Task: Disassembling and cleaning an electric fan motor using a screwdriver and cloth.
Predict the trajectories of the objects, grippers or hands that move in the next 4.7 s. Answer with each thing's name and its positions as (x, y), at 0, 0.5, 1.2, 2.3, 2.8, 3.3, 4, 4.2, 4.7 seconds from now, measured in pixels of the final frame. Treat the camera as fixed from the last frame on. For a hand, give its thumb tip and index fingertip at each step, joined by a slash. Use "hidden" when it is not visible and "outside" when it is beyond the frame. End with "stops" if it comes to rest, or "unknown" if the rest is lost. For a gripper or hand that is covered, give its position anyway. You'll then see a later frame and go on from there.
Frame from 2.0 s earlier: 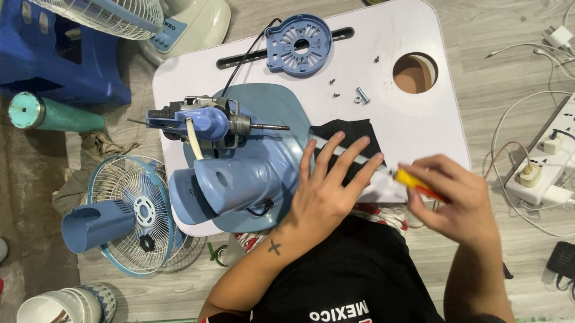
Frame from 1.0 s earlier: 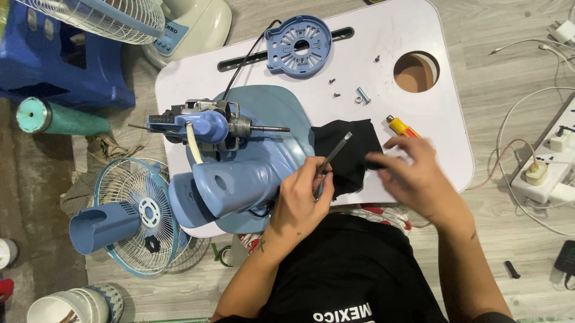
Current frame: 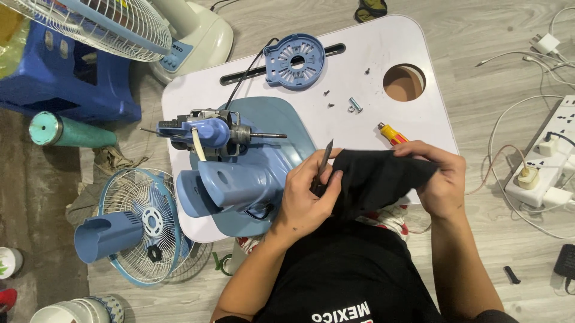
black cloth: (376, 178) (428, 196) (411, 184) (419, 138) (373, 170) (390, 168) (369, 191) (369, 187) (404, 171)
metal screwdriver shaft: (324, 161) (351, 141) (352, 153) stops
left hand: (345, 172)/(327, 187) (343, 169)/(346, 158) (351, 159)/(358, 122) (356, 135)/(351, 130) (364, 145)/(346, 113) (364, 180)/(371, 155) (384, 177)/(374, 178) (379, 183)/(369, 171) (381, 173)/(364, 163)
right hand: (411, 155)/(399, 153) (469, 181)/(479, 162) (449, 163)/(447, 151) (497, 82)/(492, 91) (388, 155)/(386, 157) (413, 137)/(417, 125) (374, 176)/(374, 165) (385, 164)/(379, 165) (443, 154)/(443, 145)

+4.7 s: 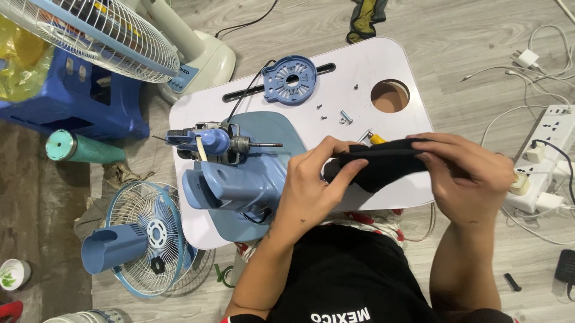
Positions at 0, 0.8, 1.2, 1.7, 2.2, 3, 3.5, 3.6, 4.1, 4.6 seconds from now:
black cloth: (385, 163) (395, 8) (362, 62) (363, 83) (353, 81) (350, 43) (387, 159) (385, 188) (336, 181) (314, 176)
left hand: (364, 165)/(349, 157) outside (341, 92)/(347, 86) (336, 85)/(339, 79) (320, 68)/(321, 61) (334, 90)/(316, 53) (366, 172)/(362, 152) (362, 202)/(363, 183) (338, 210)/(329, 197) (313, 201)/(305, 187)

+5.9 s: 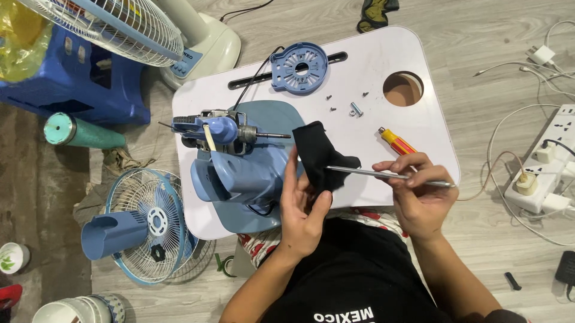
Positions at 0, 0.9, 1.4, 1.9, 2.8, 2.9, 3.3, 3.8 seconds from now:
black cloth: (322, 160) (350, 179) (355, 184) (362, 178) (342, 171) (345, 180) (426, 267) (371, 170)
metal screwdriver shaft: (388, 176) hidden hidden hidden (425, 198) (460, 210) (511, 267) (433, 236)
left hand: (329, 195)/(297, 153) (346, 184)/(346, 163) (344, 183)/(350, 174) (370, 198)/(361, 168) (318, 168)/(331, 135) (315, 198)/(332, 163) outside (323, 196)/(365, 182)
right hand: (392, 176)/(413, 183) (381, 166)/(371, 161) (376, 165)/(371, 164) (385, 160)/(378, 172) (432, 187)/(397, 168) (470, 192)/(431, 179) (544, 254)/(491, 254) (422, 240)/(406, 220)

